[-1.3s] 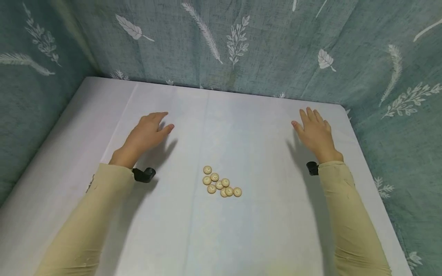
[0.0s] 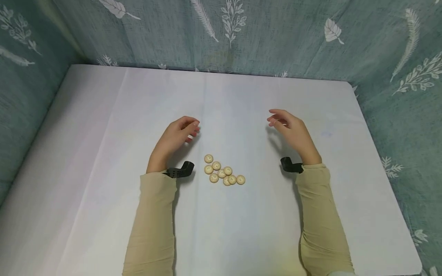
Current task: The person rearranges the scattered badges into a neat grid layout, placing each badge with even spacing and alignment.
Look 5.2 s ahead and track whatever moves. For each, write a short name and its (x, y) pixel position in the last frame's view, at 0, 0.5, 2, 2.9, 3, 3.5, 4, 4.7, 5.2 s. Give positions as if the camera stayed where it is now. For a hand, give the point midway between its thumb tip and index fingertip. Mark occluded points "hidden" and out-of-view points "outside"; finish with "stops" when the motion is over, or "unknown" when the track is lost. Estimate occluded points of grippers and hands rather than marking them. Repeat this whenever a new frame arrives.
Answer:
left hand: (193, 123) (195, 129) (200, 143) (206, 155) (206, 156) (204, 158) (203, 156) (206, 155) (206, 154)
right hand: (264, 116) (258, 114) (240, 133) (229, 149) (227, 151) (221, 162) (210, 169) (205, 174) (209, 171)

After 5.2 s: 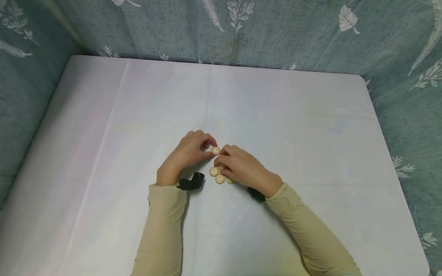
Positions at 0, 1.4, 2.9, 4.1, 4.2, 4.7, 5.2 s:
round cream button badge: hidden (239, 146) (239, 140) (231, 133) (230, 134) (228, 134) (225, 134)
right hand: (213, 169) (232, 149) (234, 140) (226, 134) (225, 134) (223, 134) (220, 134)

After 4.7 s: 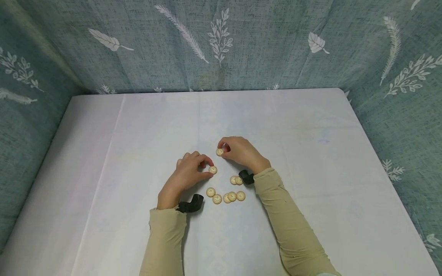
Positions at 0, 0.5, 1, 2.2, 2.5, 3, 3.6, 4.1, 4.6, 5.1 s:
right hand: (215, 152) (212, 153) (211, 152) (209, 152) (209, 150) (212, 159) (206, 176) (205, 189) stops

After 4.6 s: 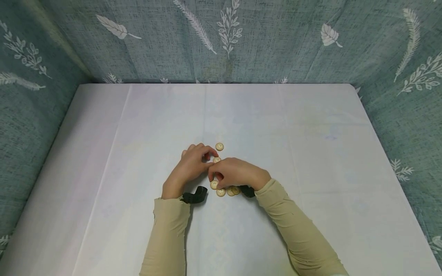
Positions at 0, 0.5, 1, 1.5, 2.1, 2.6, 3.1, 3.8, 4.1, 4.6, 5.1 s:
round cream button badge: (214, 185) (214, 185) (215, 184) (215, 184) (215, 180) (221, 161) (228, 153) (233, 148) (233, 146) (234, 146) (237, 144)
right hand: (210, 185) (210, 184) (210, 183) (210, 182) (209, 179) (215, 160) (222, 151) (227, 146) (228, 146) (229, 145) (231, 143)

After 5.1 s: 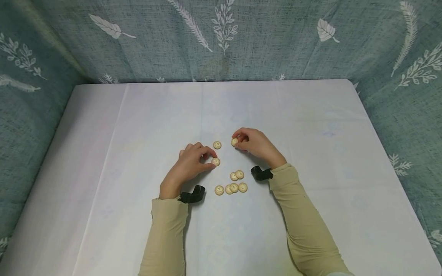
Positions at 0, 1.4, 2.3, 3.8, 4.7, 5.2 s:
round cream button badge: (235, 142) (231, 134) (229, 134) (217, 130) stops
right hand: (228, 141) (224, 135) (223, 135) (211, 132) stops

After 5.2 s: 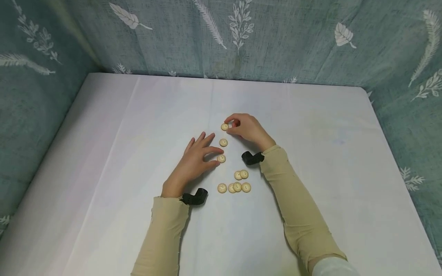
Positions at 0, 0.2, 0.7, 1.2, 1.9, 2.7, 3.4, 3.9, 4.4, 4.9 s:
right hand: (220, 127) (221, 127) (221, 126) (221, 127) (225, 123) (238, 143) (237, 154) (230, 164) (224, 175) (220, 185)

